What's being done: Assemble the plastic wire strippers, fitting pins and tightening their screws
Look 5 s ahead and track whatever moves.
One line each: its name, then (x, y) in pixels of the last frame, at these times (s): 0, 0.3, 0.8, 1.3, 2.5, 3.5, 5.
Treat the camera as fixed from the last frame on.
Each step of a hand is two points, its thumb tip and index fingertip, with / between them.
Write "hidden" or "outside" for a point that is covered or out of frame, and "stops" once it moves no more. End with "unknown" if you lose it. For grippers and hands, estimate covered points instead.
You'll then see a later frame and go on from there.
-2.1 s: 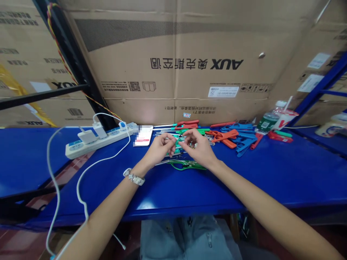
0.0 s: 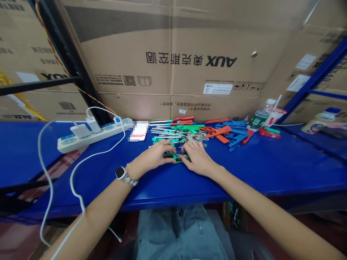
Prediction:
left hand: (176, 161)/(175, 156) (178, 161)/(176, 157) (168, 161)/(176, 157) (172, 156)/(175, 155) (175, 151)/(174, 152) (172, 155)/(177, 154) (171, 153)/(170, 156)

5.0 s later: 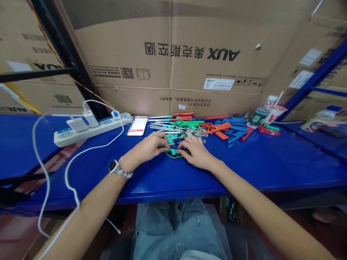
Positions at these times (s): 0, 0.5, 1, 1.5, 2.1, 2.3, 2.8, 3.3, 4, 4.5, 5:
black-handled screwdriver: hidden hidden hidden (184, 153) (184, 154) (184, 154) (184, 155) (185, 154) hidden hidden (191, 143)
left hand: (170, 149)/(169, 152) (172, 151)/(171, 154) (173, 153)/(173, 155) (172, 156)/(171, 153) (172, 155)/(171, 152) (172, 154)/(170, 153) (172, 151)/(172, 154) (167, 155)/(172, 156) (180, 160)/(180, 151) (179, 158)/(180, 152) (176, 157)/(178, 149)
right hand: (179, 151)/(180, 152) (179, 150)/(179, 153) (177, 150)/(179, 151) (178, 154)/(178, 154) (178, 153)/(178, 154) (177, 153)/(178, 155) (176, 154)/(176, 153) (178, 153)/(178, 154) (180, 154)/(181, 152) (185, 151)/(182, 150) (185, 165)/(184, 153)

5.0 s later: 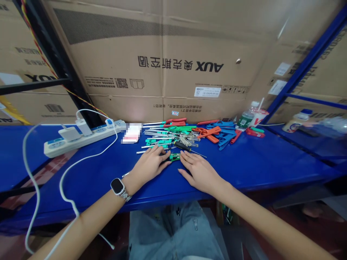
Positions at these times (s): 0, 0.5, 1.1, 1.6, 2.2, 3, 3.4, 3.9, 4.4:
green plastic tool body with long metal tube: (174, 157) (170, 157) (170, 157) (170, 157) (170, 157) (170, 157) (170, 157) (170, 157) (166, 157)
green plastic handle cover: hidden hidden hidden (182, 128) (178, 128) (177, 141) (175, 144) (172, 155) (170, 156)
left hand: (170, 161)/(172, 154) (156, 162)/(164, 156) (152, 161)/(163, 150) (166, 142)/(169, 142) (161, 132)/(164, 132) (167, 135)/(159, 145) (160, 135)/(152, 146) (161, 130)/(154, 145) (165, 146)/(160, 150)
right hand: (180, 169)/(178, 157) (177, 171)/(177, 156) (179, 167)/(177, 155) (185, 143)/(181, 144) (173, 131)/(173, 130) (174, 143)/(166, 137) (170, 152)/(169, 143) (169, 164)/(166, 156) (166, 164)/(164, 156)

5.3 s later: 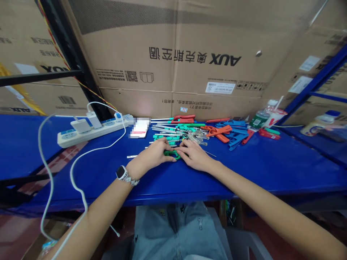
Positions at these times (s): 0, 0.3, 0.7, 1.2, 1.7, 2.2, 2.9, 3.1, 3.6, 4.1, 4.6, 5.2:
green plastic tool body with long metal tube: (172, 155) (173, 153) (171, 154) (172, 151) (173, 151) (174, 149) (173, 150) (173, 150) (177, 142) (179, 143) (177, 139) (181, 145)
green plastic handle cover: (176, 154) (175, 153) (174, 153) (176, 151) (178, 151) (181, 150) (178, 151) (179, 151) (183, 144) (182, 153) (177, 139) (181, 146)
left hand: (176, 160)/(175, 153) (177, 160)/(174, 154) (177, 160)/(177, 154) (174, 154)/(174, 151) (175, 153)/(173, 153) (175, 151)/(172, 151) (177, 152)/(173, 153) (176, 153)/(173, 152) (175, 138)/(161, 149) (187, 124)/(187, 133) (182, 139)/(178, 141) (185, 147)/(181, 149)
right hand: (177, 152)/(174, 154) (177, 151)/(177, 152) (172, 152)/(177, 149) (175, 154)/(182, 151) (177, 155)/(187, 156) (180, 154)/(189, 157) (179, 155)/(185, 155) (178, 155)/(185, 156) (181, 146)/(186, 152) (179, 142)/(176, 152) (188, 133)/(192, 146) (193, 130)/(194, 149)

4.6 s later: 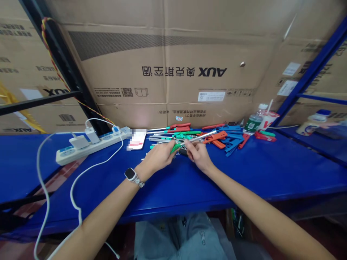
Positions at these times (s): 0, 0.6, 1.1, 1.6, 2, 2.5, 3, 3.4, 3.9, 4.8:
green plastic tool body with long metal tube: (173, 149) (177, 155) (177, 153) (171, 145) (168, 146) (166, 149) (162, 157) (166, 155) (166, 152) (168, 151)
green plastic handle cover: (172, 150) (176, 156) (176, 155) (170, 148) (172, 151) (173, 153) (169, 160) (173, 158) stops
left hand: (177, 149)/(174, 151) (181, 157)/(178, 159) (182, 155)/(178, 156) (180, 143)/(174, 150) (171, 132)/(171, 141) (166, 128)/(165, 144) (159, 131)/(156, 148) (167, 131)/(164, 150) (166, 131)/(166, 144) (163, 129)/(170, 142)
right hand: (182, 143)/(188, 156) (187, 140)/(190, 158) (188, 139)/(190, 157) (180, 148)/(179, 155) (167, 152)/(173, 162) (169, 156)/(178, 165) (167, 163)/(176, 168) (174, 161)/(172, 162) (173, 159)/(180, 166) (173, 157)/(171, 163)

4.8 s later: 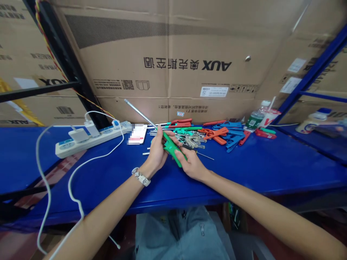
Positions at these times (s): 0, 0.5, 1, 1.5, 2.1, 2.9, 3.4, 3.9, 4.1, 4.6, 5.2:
green plastic tool body with long metal tube: (169, 145) (164, 148) (154, 139) (155, 134) (152, 150) (149, 151) (166, 148) (165, 148) (166, 148) (174, 141) (179, 142)
green plastic handle cover: (173, 151) (167, 157) (155, 151) (155, 135) hidden hidden hidden hidden hidden (171, 143) (174, 146)
left hand: (165, 123)/(171, 136) (165, 119)/(161, 135) (162, 115)/(154, 131) (170, 129)/(166, 132) (167, 144)/(164, 145) (167, 146)/(164, 146) (173, 147)/(171, 143) (171, 148)/(173, 139) (174, 147)/(174, 135) (171, 147)/(164, 148) (180, 150)/(175, 157)
right hand: (174, 152)/(173, 158) (167, 151)/(171, 163) (169, 143)/(169, 143) (175, 132)/(177, 134) (193, 124)/(192, 127) (189, 129)/(195, 133) (171, 138)/(180, 143) (169, 139)/(178, 143) (170, 136)/(180, 141) (184, 130)/(183, 137) (178, 136)/(179, 139)

